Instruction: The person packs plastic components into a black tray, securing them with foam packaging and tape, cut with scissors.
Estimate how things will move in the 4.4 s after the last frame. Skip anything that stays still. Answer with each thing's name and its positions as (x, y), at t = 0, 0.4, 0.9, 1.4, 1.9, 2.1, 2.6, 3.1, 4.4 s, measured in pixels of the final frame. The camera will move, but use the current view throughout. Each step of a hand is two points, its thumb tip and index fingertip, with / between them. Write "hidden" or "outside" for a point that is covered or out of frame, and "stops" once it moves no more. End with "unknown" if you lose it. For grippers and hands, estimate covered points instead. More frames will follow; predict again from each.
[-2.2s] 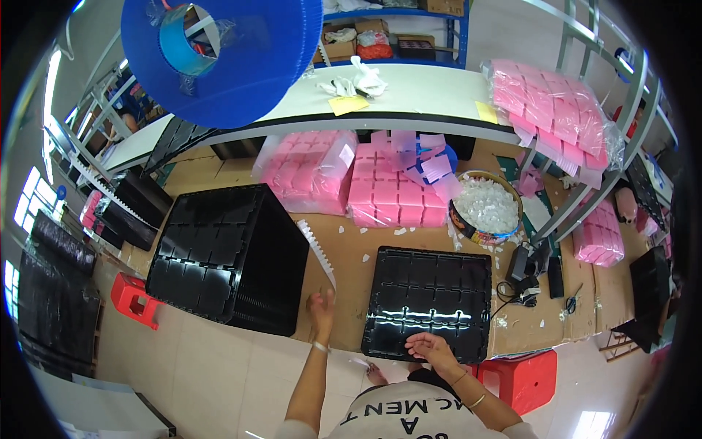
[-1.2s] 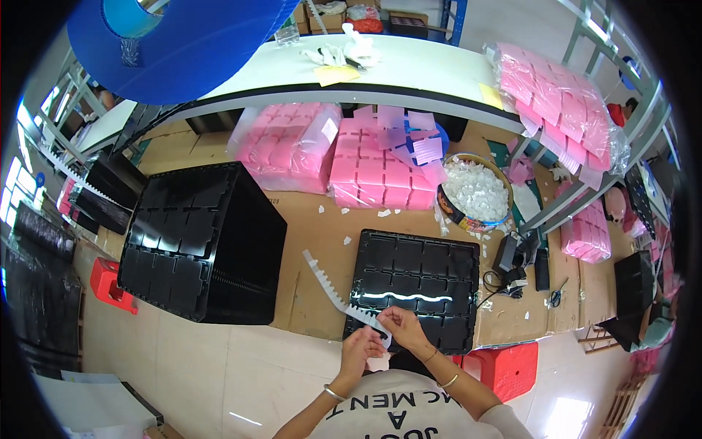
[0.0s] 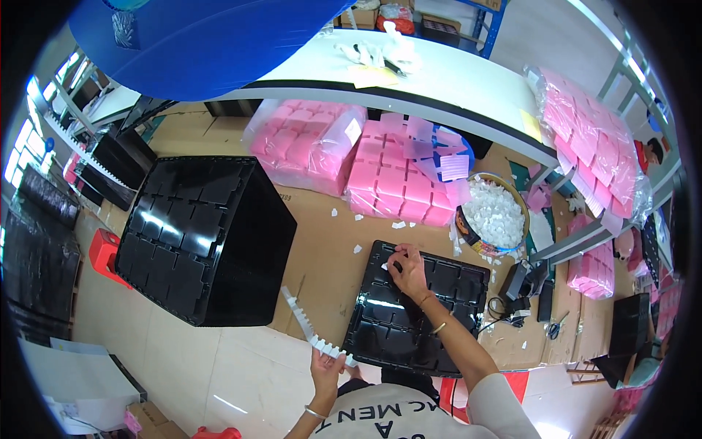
white toothed adhesive strip: (311, 335) (314, 331) (316, 332) (315, 332) (323, 330) (334, 331) (330, 327) stops
left hand: (345, 355)/(322, 335) (355, 356)/(330, 333) (355, 354)/(332, 333) (355, 354)/(333, 333) (361, 357)/(340, 337) (368, 359)/(340, 332) (368, 362)/(339, 336) (369, 361)/(340, 338) (371, 361)/(344, 337)
right hand: (390, 266)/(392, 264) (392, 261)/(392, 255) (390, 258)/(391, 255) (390, 256)/(390, 252) (374, 325)/(372, 323) (371, 328)/(369, 328) (392, 260)/(393, 257) (390, 256)/(390, 252) (393, 253)/(393, 247)

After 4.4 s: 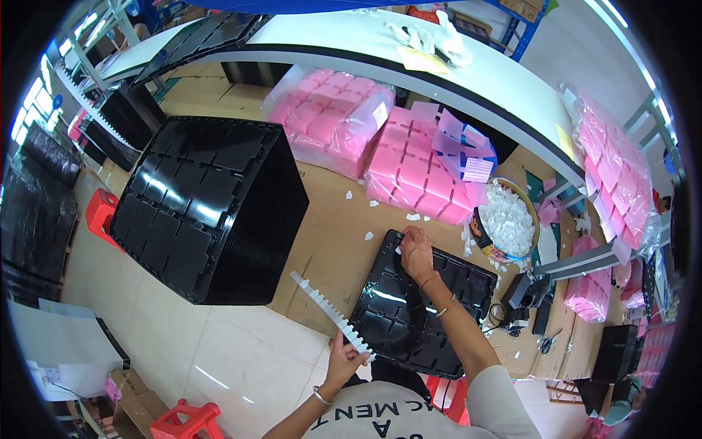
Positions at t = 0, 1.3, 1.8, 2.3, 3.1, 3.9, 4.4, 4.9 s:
white toothed adhesive strip: (332, 313) (346, 334) (337, 324) (336, 326) (327, 343) (338, 336) (365, 349) (375, 343)
left hand: (369, 353)/(344, 325) (354, 349)/(349, 328) (342, 330)/(344, 325) (338, 343)/(335, 340) (342, 356)/(331, 338) (349, 349)/(339, 329) (371, 366)/(370, 346) (379, 358)/(379, 350)
right hand: (404, 245)/(405, 239) (356, 343)/(357, 340) (361, 329)/(358, 324) (356, 338)/(361, 337) (366, 332)/(370, 328) (367, 346)/(371, 342) (381, 346)/(377, 344) (384, 346)/(384, 344)

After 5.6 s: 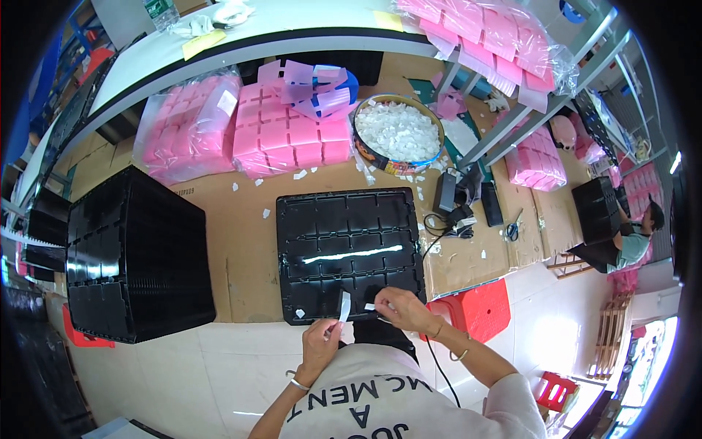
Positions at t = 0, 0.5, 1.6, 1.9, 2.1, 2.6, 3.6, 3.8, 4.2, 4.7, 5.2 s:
white toothed adhesive strip: (344, 313) (324, 319) (329, 314) (318, 320) (317, 320) (304, 321) (251, 272) (250, 276) (248, 283) hidden hidden
left hand: (341, 324)/(339, 323) (326, 322)/(323, 321) (330, 319)/(327, 317) (316, 319)/(315, 322) (314, 318)/(314, 321) (305, 320)/(306, 320) (239, 245)/(235, 245) (235, 245)/(228, 243) (297, 321)/(289, 307) (303, 316)/(300, 309) (281, 293)/(282, 289)
right hand: (380, 308)/(381, 304) (416, 296)/(414, 293) (409, 305)/(408, 299) (379, 337)/(381, 335) (355, 329)/(353, 324) (331, 326)/(333, 322) (404, 203)/(404, 201) (401, 203)/(402, 200) (400, 214)/(401, 212) (408, 212)/(408, 209) (405, 202)/(405, 200)

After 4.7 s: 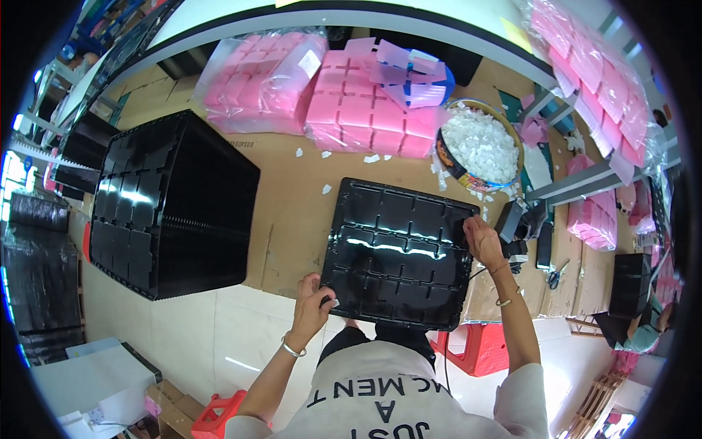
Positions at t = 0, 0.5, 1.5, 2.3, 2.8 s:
left hand: (334, 303)/(333, 297) (319, 276)/(321, 272) (330, 242)/(332, 238) (334, 174)/(336, 172) (425, 218)/(436, 209)
right hand: (468, 229)/(468, 226) (468, 220)/(469, 218) (458, 226)/(460, 224) (464, 220)/(461, 217) (461, 219)/(458, 214)

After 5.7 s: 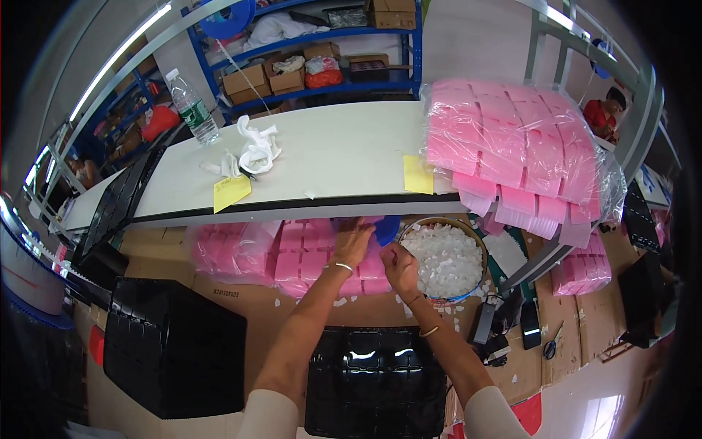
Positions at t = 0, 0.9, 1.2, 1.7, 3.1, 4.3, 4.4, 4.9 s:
pink slotted foam sheet: (356, 250) (338, 301) (352, 330) (377, 374) (381, 381) stops
left hand: (367, 239)/(373, 222) (324, 342)/(328, 337) (341, 384)/(344, 374) (361, 426)/(361, 410) (341, 350)/(310, 332) (334, 408)/(300, 375) (334, 412)/(304, 379) (330, 413)/(315, 377)
right hand: (387, 252)/(391, 251) (399, 325)/(396, 322) (416, 374)/(411, 370) (427, 422)/(424, 417) (435, 361)/(460, 344) (420, 416)/(460, 387) (424, 420)/(460, 391) (435, 419)/(457, 388)

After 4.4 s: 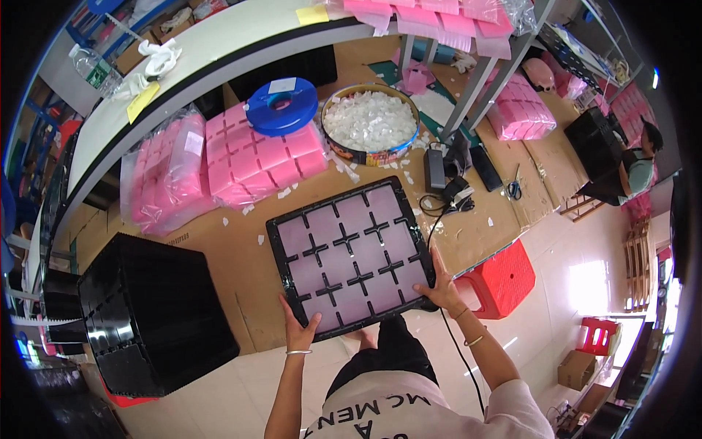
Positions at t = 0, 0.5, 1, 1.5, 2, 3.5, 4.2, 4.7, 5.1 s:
white toothed adhesive strip: hidden hidden hidden hidden hidden hidden (340, 318) (357, 362) (361, 383)
black plastic tray: (353, 257) (354, 258) (344, 283) (123, 378) (111, 321) (116, 336) stops
pink slotted foam sheet: (352, 257) (355, 256) (341, 267) hidden hidden hidden hidden hidden hidden
left hand: (321, 315)/(277, 294) (319, 319)/(287, 286) (311, 336)/(306, 318) (165, 418)/(155, 406) (132, 367)/(123, 376) (344, 360)/(340, 361) (348, 334)/(343, 334) (357, 364)/(349, 362) (380, 391)/(371, 384)
right hand: (414, 288)/(436, 246) (425, 284)/(432, 244) (433, 297)/(425, 244) (331, 368)/(309, 357) (333, 362)/(322, 362) (378, 315)/(363, 301) (398, 308)/(400, 291) (384, 314)/(373, 309) (363, 355)/(354, 367)

